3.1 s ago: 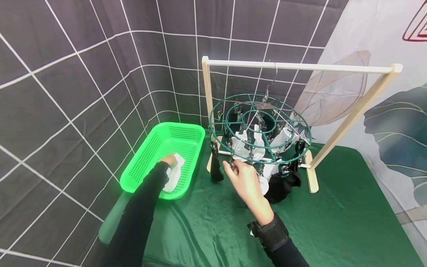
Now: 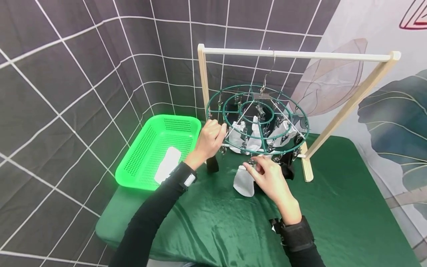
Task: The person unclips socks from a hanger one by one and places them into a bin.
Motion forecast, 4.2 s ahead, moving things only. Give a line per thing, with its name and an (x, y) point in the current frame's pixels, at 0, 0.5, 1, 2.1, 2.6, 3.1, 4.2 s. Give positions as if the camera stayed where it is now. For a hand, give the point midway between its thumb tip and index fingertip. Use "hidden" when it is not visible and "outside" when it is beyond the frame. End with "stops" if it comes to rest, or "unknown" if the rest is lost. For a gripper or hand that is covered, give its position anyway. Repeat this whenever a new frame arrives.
white sock: (244, 182) (244, 182) (233, 183) (226, 182) (221, 185) (195, 160) (173, 156)
left hand: (225, 132) (217, 127) (234, 177) (231, 176) (229, 175) (202, 148) (176, 146)

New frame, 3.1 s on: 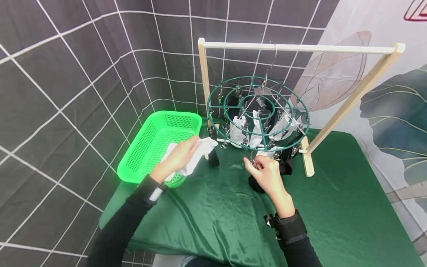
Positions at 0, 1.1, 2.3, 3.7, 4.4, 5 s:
white sock: (195, 156) (174, 152) (174, 152) (168, 154) stops
left hand: (203, 144) (177, 143) (175, 146) (240, 143) (239, 140) (232, 137)
right hand: (256, 166) (253, 167) (254, 167) (246, 169) (261, 163) (259, 167)

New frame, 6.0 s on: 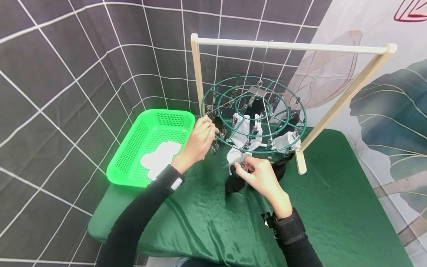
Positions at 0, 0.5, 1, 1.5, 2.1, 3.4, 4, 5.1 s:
black sock: (234, 182) (234, 182) (228, 182) (226, 184) (223, 184) (165, 153) (166, 156) (165, 157)
left hand: (218, 131) (205, 149) (228, 167) (225, 175) (227, 172) (174, 136) (173, 141) (174, 140)

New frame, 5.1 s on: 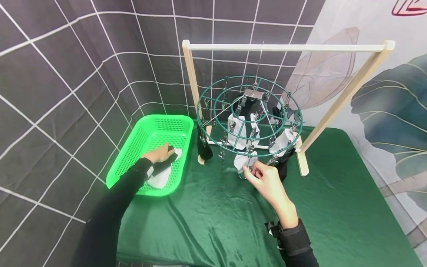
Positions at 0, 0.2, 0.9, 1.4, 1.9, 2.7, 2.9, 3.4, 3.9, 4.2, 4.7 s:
white sock: (243, 163) (243, 163) (243, 163) (243, 163) (243, 163) (243, 163) (243, 163) (230, 174) (224, 179) (223, 178) (217, 179)
left hand: (173, 145) (178, 131) (227, 147) (222, 140) (218, 131) (211, 130) (199, 138) (224, 162) (227, 164) (225, 164) (219, 165)
right hand: (253, 174) (253, 174) (246, 173) (246, 150) (241, 155) (242, 158) (244, 159) (246, 159) (250, 158) stops

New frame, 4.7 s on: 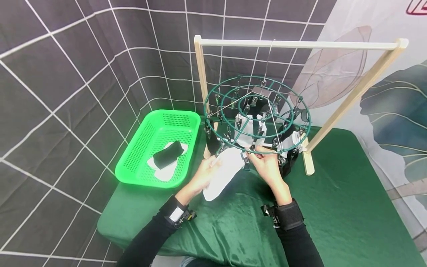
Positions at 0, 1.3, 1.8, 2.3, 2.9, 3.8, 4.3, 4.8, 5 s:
white sock: (224, 173) (193, 159) (178, 149) (172, 153) (166, 151) (153, 158) stops
left hand: (226, 161) (197, 143) (183, 136) (175, 147) (168, 148) (185, 120) (239, 142) (231, 138) (228, 132)
right hand: (257, 156) (259, 157) (259, 158) (261, 159) (261, 159) (259, 159) (257, 158) (285, 162) (276, 161)

